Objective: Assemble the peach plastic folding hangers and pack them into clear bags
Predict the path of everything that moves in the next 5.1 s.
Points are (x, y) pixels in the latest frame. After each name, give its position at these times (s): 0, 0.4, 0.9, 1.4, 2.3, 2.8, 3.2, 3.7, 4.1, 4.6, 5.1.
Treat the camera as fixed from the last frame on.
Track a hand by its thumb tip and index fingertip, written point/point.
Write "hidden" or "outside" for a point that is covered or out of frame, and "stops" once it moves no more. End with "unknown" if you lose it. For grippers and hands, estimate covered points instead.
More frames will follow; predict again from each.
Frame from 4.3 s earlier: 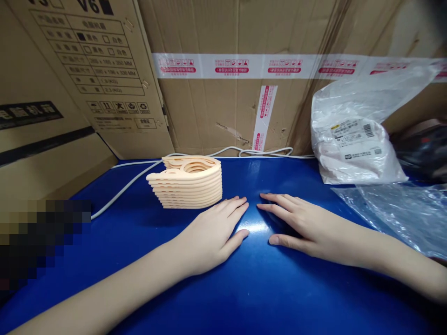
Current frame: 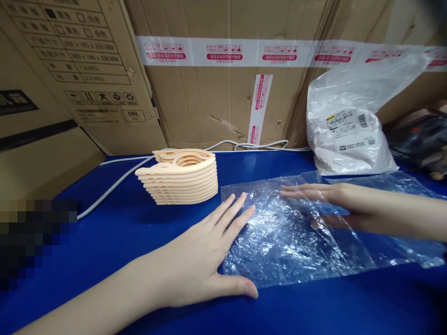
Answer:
clear plastic bag: (290, 231) (283, 224) (280, 228) (285, 234) stops
peach folding hanger: (180, 161) (180, 161) (183, 161) (183, 154) (263, 209) (269, 218) (337, 167) (316, 201) (285, 205) (255, 200) (254, 199)
left hand: (258, 295)/(253, 209) (219, 200)/(228, 147) (162, 173)/(171, 142) (173, 171)/(172, 128) (247, 236)/(251, 177) (254, 243)/(258, 188) (259, 256)/(272, 196) (259, 267)/(267, 220) (259, 268)/(269, 226) (257, 270)/(275, 231) (258, 269)/(272, 222)
right hand: (313, 218)/(283, 194) (315, 226)/(292, 192) (309, 219)/(289, 196) (309, 185)/(296, 178) (287, 205)/(275, 210) (281, 252)/(262, 187) (335, 184)/(325, 144) (321, 216)/(301, 184) (302, 218)/(286, 181) (277, 208)/(271, 178) (277, 206)/(271, 180)

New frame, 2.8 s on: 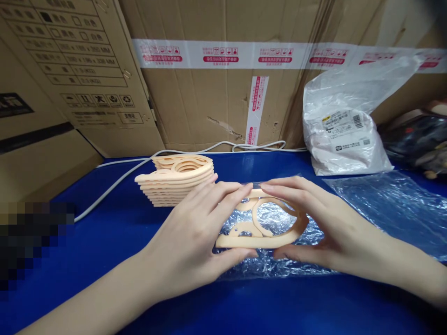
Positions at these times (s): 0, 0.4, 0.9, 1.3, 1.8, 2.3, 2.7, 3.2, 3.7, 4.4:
clear plastic bag: (279, 231) (279, 231) (286, 232) (283, 233) (284, 234) (283, 234) (284, 234) (283, 234) (283, 234) (287, 250)
peach folding hanger: (264, 220) (331, 168) (312, 202) (282, 206) (252, 201) (251, 200) (251, 201) (250, 200) (250, 200) (252, 209)
left hand: (250, 244)/(254, 190) (255, 258)/(268, 198) (255, 268)/(263, 221) (256, 269)/(266, 227) (254, 271)/(271, 232) (254, 271)/(269, 223) (252, 271)/(269, 226) (252, 268)/(271, 226) (252, 270)/(271, 228) (211, 212)/(214, 147)
right hand: (277, 253)/(257, 189) (329, 184)/(320, 145) (317, 217)/(298, 185) (299, 218)/(283, 182) (274, 209)/(268, 179) (274, 206)/(268, 181) (274, 205)/(268, 181) (274, 205)/(267, 182) (273, 205)/(267, 182) (288, 193)/(277, 172)

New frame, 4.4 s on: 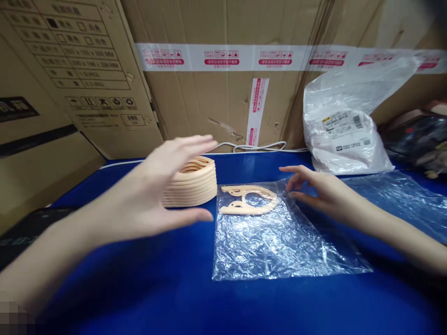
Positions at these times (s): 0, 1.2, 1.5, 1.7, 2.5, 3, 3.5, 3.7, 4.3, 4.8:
peach folding hanger: (194, 167) (239, 194) (257, 214) (257, 216) (256, 222) (256, 224) (256, 224) (256, 224) (266, 231) (336, 177)
left hand: (215, 211)/(217, 148) (223, 214)/(230, 165) (241, 241)/(247, 182) (241, 246)/(246, 182) (246, 252)/(254, 189) (246, 256)/(255, 189) (247, 260)/(257, 190) (246, 257)/(256, 191) (260, 264)/(259, 200) (245, 274)/(248, 194)
right hand: (289, 193)/(278, 173) (294, 194)/(279, 176) (288, 213)/(276, 186) (285, 214)/(273, 187) (285, 218)/(271, 194) (287, 220)/(272, 194) (286, 221)/(273, 195) (285, 220)/(272, 195) (279, 266)/(259, 197) (334, 197)/(317, 149)

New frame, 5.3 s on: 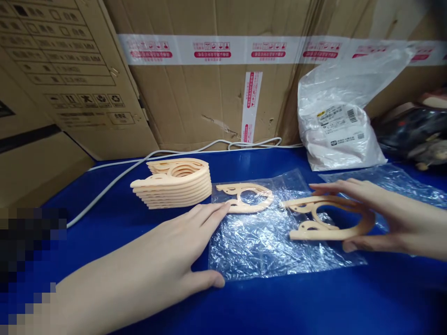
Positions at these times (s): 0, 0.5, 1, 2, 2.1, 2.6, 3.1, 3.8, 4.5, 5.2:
peach folding hanger: (330, 218) (304, 229) (282, 234) (253, 237) (252, 237) (252, 238) (252, 239) (254, 240) stops
left hand: (226, 278)/(232, 207) (232, 267)/(229, 205) (234, 259)/(232, 206) (234, 253)/(232, 205) (233, 253)/(232, 206) (232, 254)/(234, 209) (232, 254)/(234, 209) (233, 255)/(233, 205) (232, 255)/(233, 207) (194, 192)/(201, 152)
right hand: (345, 238)/(316, 188) (327, 252)/(300, 200) (311, 243)/(293, 203) (285, 241)/(268, 199) (286, 241)/(268, 198) (288, 249)/(263, 198) (289, 248)/(264, 199) (291, 248)/(266, 208) (294, 240)/(273, 226) (305, 204)/(290, 185)

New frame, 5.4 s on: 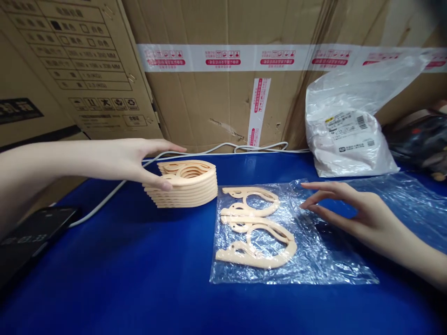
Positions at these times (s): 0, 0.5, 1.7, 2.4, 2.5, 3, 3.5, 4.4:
peach folding hanger: (185, 172) (187, 166) (258, 215) (340, 176) (347, 187) (324, 203) (291, 209) (259, 203)
left hand: (175, 171)/(182, 147) (178, 172)/(186, 146) (248, 242)/(249, 190) (252, 252)/(254, 202) (252, 254)/(252, 206) (254, 253)/(252, 213) (237, 226)/(240, 211) (211, 212)/(213, 219)
right hand: (314, 206)/(302, 185) (319, 200)/(306, 181) (281, 227)/(270, 180) (342, 189)/(324, 153) (348, 191)/(328, 158) (335, 216)/(303, 181) (306, 232)/(285, 183) (279, 215)/(270, 179)

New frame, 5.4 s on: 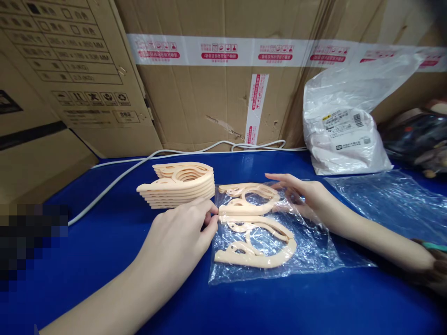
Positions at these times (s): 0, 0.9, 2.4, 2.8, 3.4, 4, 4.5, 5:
peach folding hanger: (180, 175) (180, 175) (287, 219) (298, 228) (308, 237) (270, 242) (262, 240) (261, 239)
left hand: (210, 216)/(214, 219) (212, 203)/(200, 220) (268, 265)/(255, 178) (220, 275)/(205, 264) (213, 258)/(211, 265) (221, 267)/(213, 267) (221, 259)/(214, 269) (220, 261)/(211, 269)
right hand: (273, 207)/(264, 177) (278, 203)/(268, 178) (294, 249)/(269, 176) unknown

